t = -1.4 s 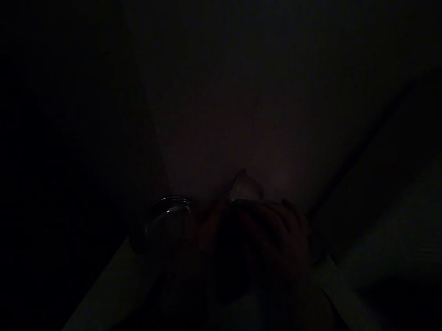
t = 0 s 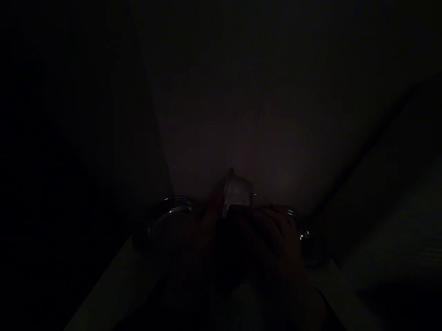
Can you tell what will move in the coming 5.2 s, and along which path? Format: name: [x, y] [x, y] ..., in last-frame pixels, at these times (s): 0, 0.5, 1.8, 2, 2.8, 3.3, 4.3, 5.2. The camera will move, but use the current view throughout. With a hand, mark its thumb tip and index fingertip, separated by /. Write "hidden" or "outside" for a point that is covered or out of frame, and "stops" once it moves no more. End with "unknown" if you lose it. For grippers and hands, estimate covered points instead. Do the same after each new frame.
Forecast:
small translucent plastic container: [238, 193] [242, 191] [249, 192] [252, 191] [255, 193] [255, 192] [236, 194] [239, 193]
dark cloth: [232, 246] [237, 250] [231, 250] [235, 255] [238, 258] [239, 256] [232, 251] [233, 249]
left hand: [222, 191]/[228, 203] [225, 194]/[226, 202] [234, 200]/[237, 210] [240, 203]/[244, 211] [241, 207]/[246, 213] [239, 206]/[241, 213] [225, 192]/[230, 199] [227, 196]/[231, 204]
right hand: [245, 234]/[235, 217] [255, 224]/[247, 206] [241, 231]/[233, 213] [250, 220]/[243, 202] [255, 216]/[248, 198] [252, 217]/[246, 201] [231, 240]/[219, 227] [240, 233]/[227, 218]

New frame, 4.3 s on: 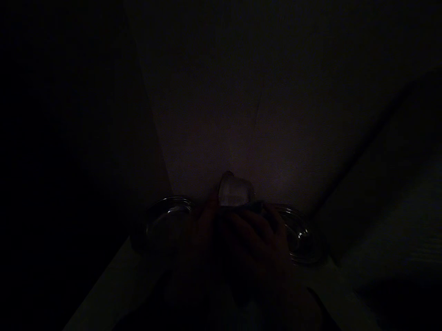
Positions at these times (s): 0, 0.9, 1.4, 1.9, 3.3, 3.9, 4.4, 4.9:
small translucent plastic container: [235, 193] [239, 192] [245, 192] [240, 200] [239, 194] [236, 195] [239, 197] [239, 202]
dark cloth: [231, 250] [232, 248] [235, 255] [230, 270] [235, 259] [236, 259] [239, 266] [239, 266]
left hand: [224, 191]/[229, 198] [227, 195]/[230, 203] [234, 205]/[236, 213] [226, 213]/[227, 222] [225, 204]/[221, 210] [225, 204]/[224, 210] [226, 204]/[226, 212] [226, 203]/[226, 214]
right hand: [231, 240]/[218, 226] [239, 232]/[226, 217] [250, 221]/[242, 205] [246, 229]/[239, 209] [250, 230]/[237, 209] [243, 237]/[232, 214] [253, 225]/[243, 206] [259, 221]/[249, 200]

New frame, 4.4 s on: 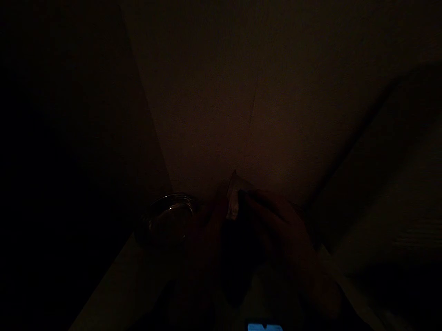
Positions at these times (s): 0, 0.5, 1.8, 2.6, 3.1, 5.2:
small translucent plastic container: [238, 190] [238, 194] [246, 189] [248, 193] [245, 192] hidden
dark cloth: [240, 250] [240, 250] [239, 247] [242, 250] [238, 247] [235, 242]
left hand: [227, 196]/[227, 204] [227, 196]/[227, 206] [237, 200]/[239, 208] [243, 205]/[247, 211] [235, 196]/[238, 206] unknown
right hand: [252, 215]/[243, 198] [257, 211]/[248, 193] [251, 219]/[241, 203] [254, 213]/[245, 198] [242, 227]/[230, 211] [236, 232]/[224, 213]

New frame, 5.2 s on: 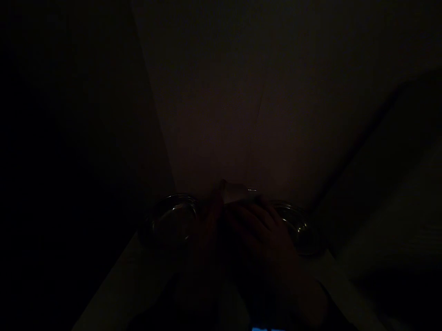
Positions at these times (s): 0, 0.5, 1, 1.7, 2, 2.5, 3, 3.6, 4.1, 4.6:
small translucent plastic container: hidden hidden hidden [233, 191] [241, 196] [241, 196] [240, 192] [246, 192] [250, 194] [250, 197]
dark cloth: [235, 246] [235, 250] [229, 243] [231, 244] [240, 253] [240, 253] [235, 252] [236, 245] [240, 254] [245, 255]
right hand: [236, 236]/[224, 217] [241, 232]/[227, 216] [235, 240]/[221, 228] [241, 236]/[227, 220] [257, 214]/[246, 195] [257, 215]/[247, 198] [244, 230]/[233, 213] [251, 226]/[239, 209] [250, 224]/[239, 206] [252, 220]/[243, 201]

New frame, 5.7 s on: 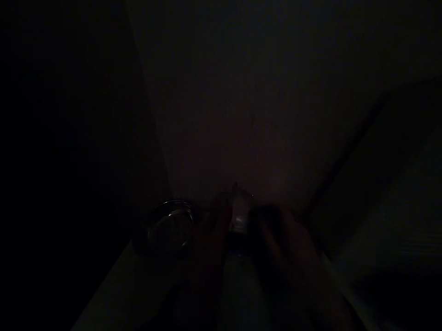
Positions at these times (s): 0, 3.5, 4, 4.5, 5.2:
dark cloth: [266, 241] [250, 227] [238, 242] stops
right hand: [261, 218]/[259, 208] [241, 252]/[223, 244] [242, 251]/[229, 236] [242, 253]/[231, 239] [246, 244]/[234, 227]

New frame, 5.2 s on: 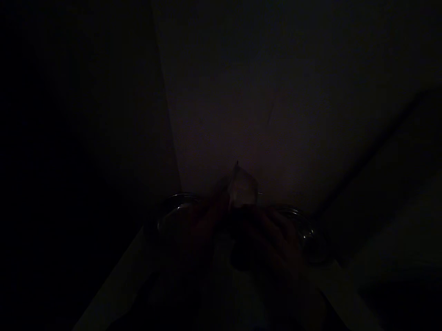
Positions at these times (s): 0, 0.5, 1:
right hand: [252, 239]/[240, 221] [249, 237]/[240, 217] [246, 244]/[237, 230]

